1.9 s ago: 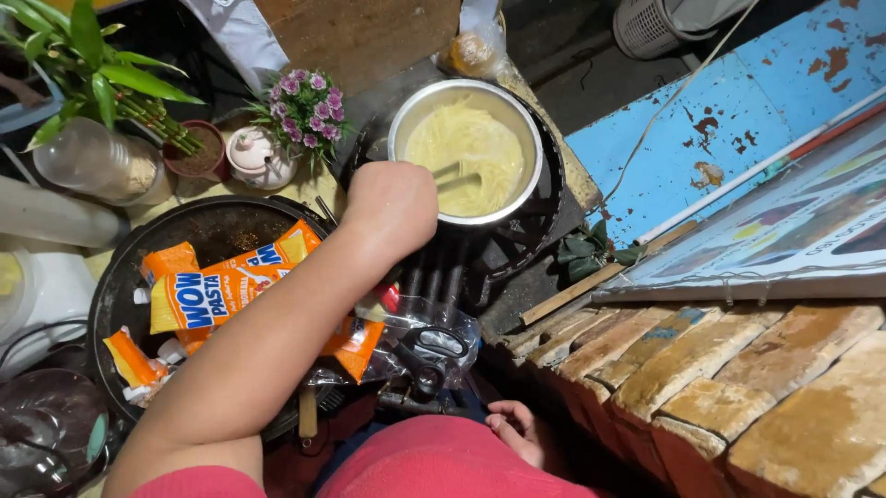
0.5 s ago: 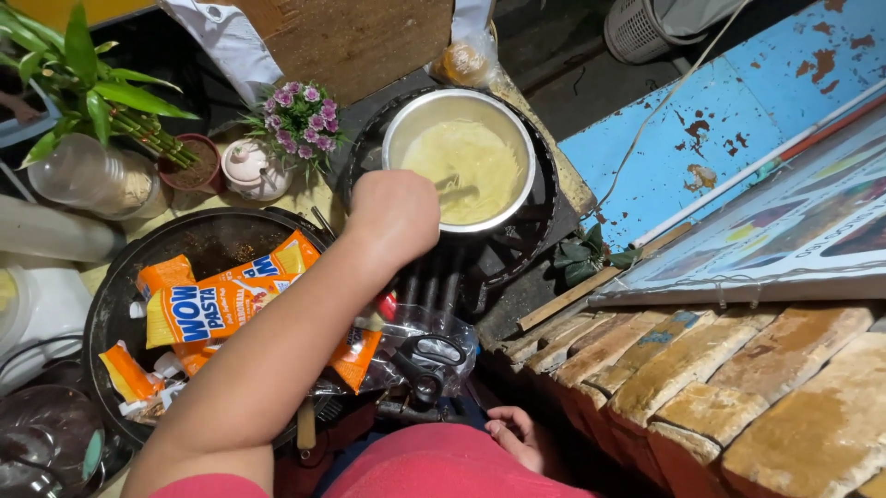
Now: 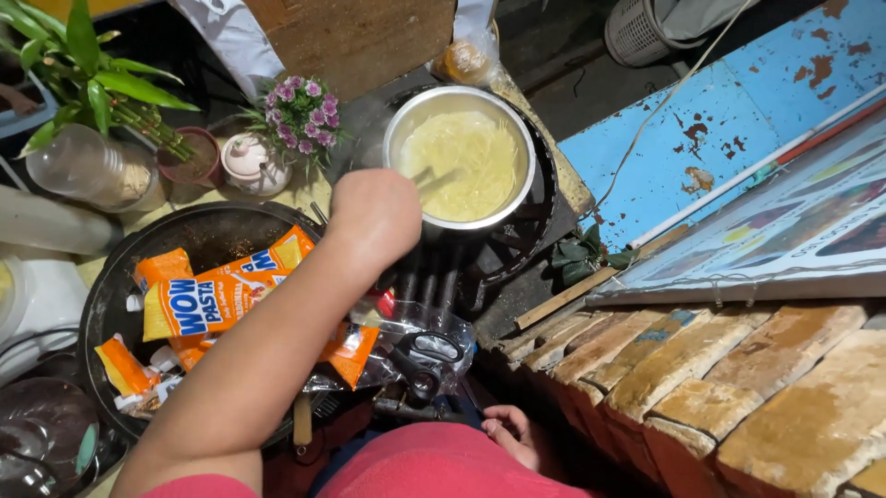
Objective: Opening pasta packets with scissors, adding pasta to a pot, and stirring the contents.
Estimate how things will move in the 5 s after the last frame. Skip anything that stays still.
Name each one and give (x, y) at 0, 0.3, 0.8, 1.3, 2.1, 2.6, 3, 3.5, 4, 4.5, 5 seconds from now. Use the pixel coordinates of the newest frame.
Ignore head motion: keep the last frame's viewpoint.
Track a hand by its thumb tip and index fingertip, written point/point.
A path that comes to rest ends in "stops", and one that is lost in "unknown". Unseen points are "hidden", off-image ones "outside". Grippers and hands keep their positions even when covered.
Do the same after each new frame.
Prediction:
metal tongs: (429, 184) (433, 180) (419, 192) (438, 201) (415, 173) (433, 204) (401, 163) (425, 176) (422, 188) (419, 181) (417, 180)
left hand: (390, 209)/(398, 223) (402, 205)/(410, 216) (382, 226)/(387, 236) (408, 224)/(407, 240) (403, 187)/(380, 197) (402, 216)/(395, 223) (351, 193)/(354, 203) (402, 190)/(396, 199) (379, 209)/(388, 210) (401, 199)/(380, 200) (376, 207)/(381, 206)

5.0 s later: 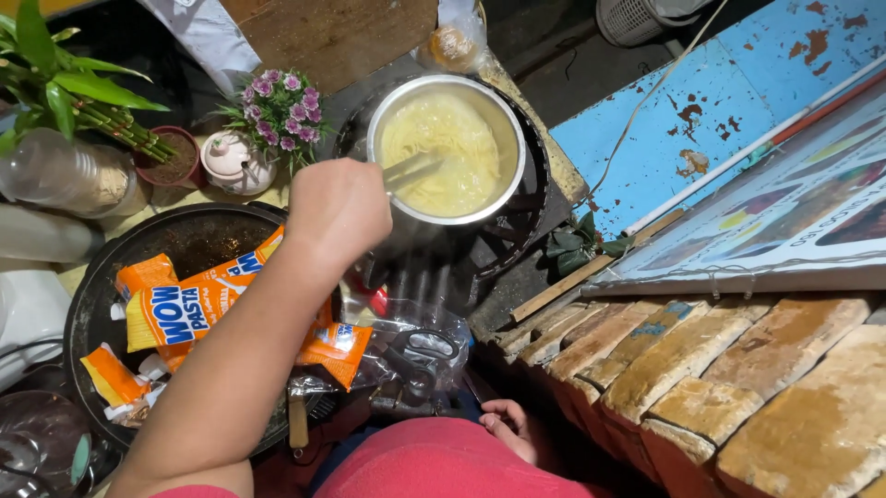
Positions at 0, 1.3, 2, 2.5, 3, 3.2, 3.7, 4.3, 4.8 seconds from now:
metal tongs: (401, 174) (408, 184) (429, 169) (405, 182) (407, 187) (394, 135) (412, 199) (385, 155) (409, 188)
left hand: (359, 205)/(366, 203) (374, 202)/(366, 204) (395, 192)/(399, 204) (363, 200)/(366, 211) (372, 198)/(361, 209) (349, 158)/(353, 173) (373, 206)/(361, 216) (337, 190)/(343, 198) (364, 201)/(368, 210)

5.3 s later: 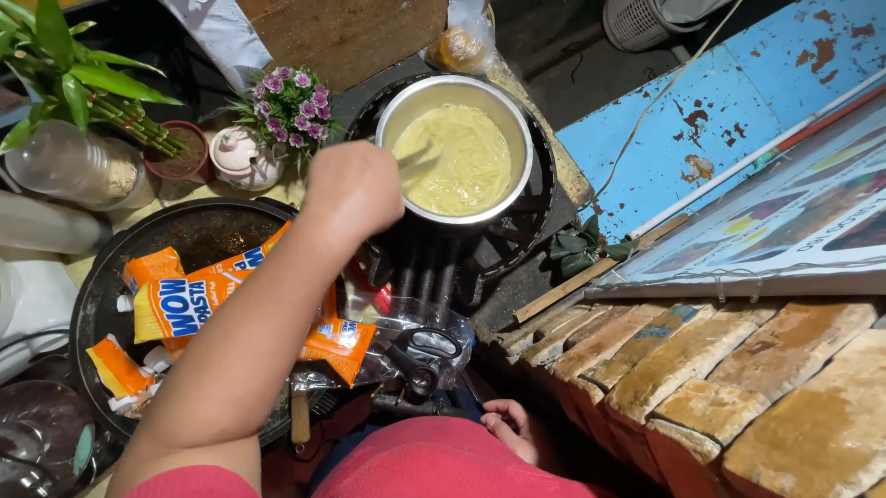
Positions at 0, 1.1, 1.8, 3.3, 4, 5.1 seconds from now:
metal tongs: (410, 166) (428, 181) (452, 206) (518, 178) (493, 190) (468, 197)
left hand: (374, 186)/(375, 202) (390, 204)/(396, 214) (468, 267)/(448, 245) (292, 376)/(290, 350) (286, 376)/(286, 350) (281, 371)/(279, 347)
right hand: (489, 418)/(484, 409) (489, 418)/(484, 409) (476, 225)/(454, 236) (542, 209)/(553, 227) (520, 202)/(545, 212) (484, 213)/(500, 206)

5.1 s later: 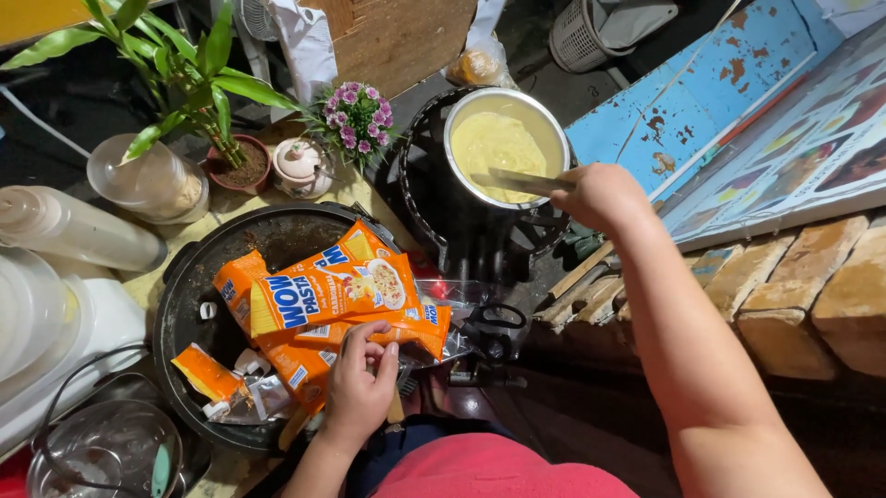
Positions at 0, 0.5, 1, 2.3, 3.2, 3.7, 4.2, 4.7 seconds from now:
metal tongs: (533, 184) (569, 167) (535, 166) (540, 183) (558, 164) (534, 169) (551, 169) (539, 190)
right hand: (553, 194)/(558, 190) (589, 187)/(593, 186) (556, 187)/(554, 183) (565, 190)/(571, 189) (586, 185)/(582, 185) (566, 188)/(560, 187) (589, 190)/(578, 194) (561, 204)/(560, 204)

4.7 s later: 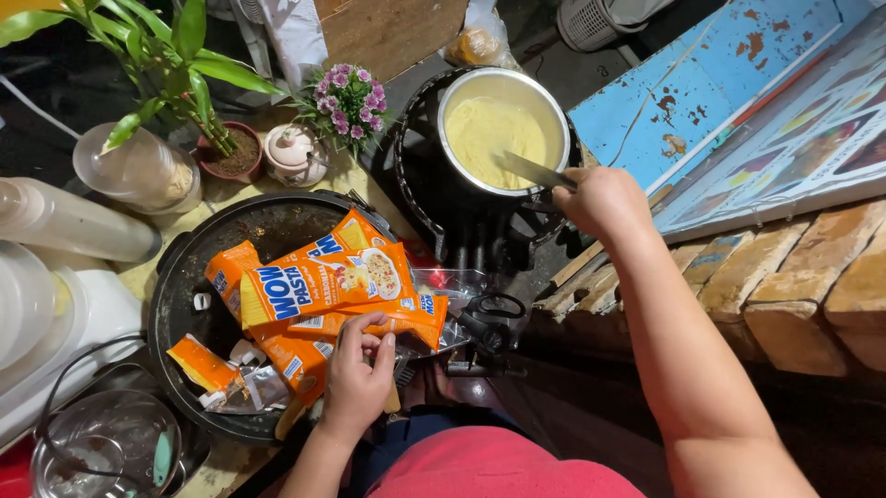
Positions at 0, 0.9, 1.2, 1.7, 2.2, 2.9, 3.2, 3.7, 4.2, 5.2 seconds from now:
metal tongs: (539, 174) (531, 163) (530, 168) (536, 156) (528, 161) (535, 153) (542, 155) (580, 139) (546, 150) (528, 156)
right hand: (561, 189)/(560, 189) (550, 175)/(552, 169) (558, 177)/(558, 167) (551, 173)/(551, 163) (540, 178)/(543, 168) (549, 170)/(548, 160) (563, 168)/(562, 165) (612, 164)/(613, 152) (578, 169)/(577, 167) (552, 171)/(548, 173)

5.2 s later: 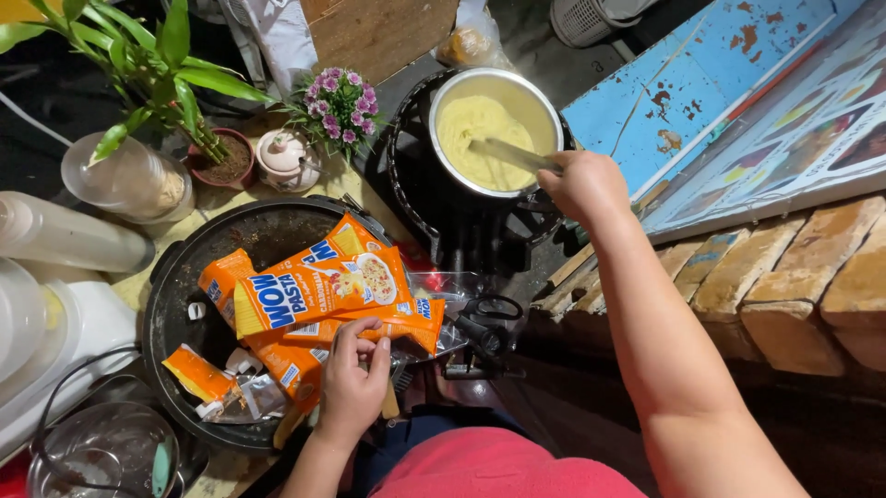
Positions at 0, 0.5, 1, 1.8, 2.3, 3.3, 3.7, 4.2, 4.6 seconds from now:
metal tongs: (522, 158) (539, 164) (532, 169) (544, 163) (530, 169) (518, 173) (539, 175) (529, 156) (527, 135)
right hand: (546, 172)/(543, 174) (558, 178)/(560, 173) (556, 186)/(554, 184) (570, 180)/(571, 172) (558, 183)/(553, 178) (551, 198)/(546, 183) (569, 190)/(569, 190) (544, 175)/(542, 167) (554, 156)/(547, 148)

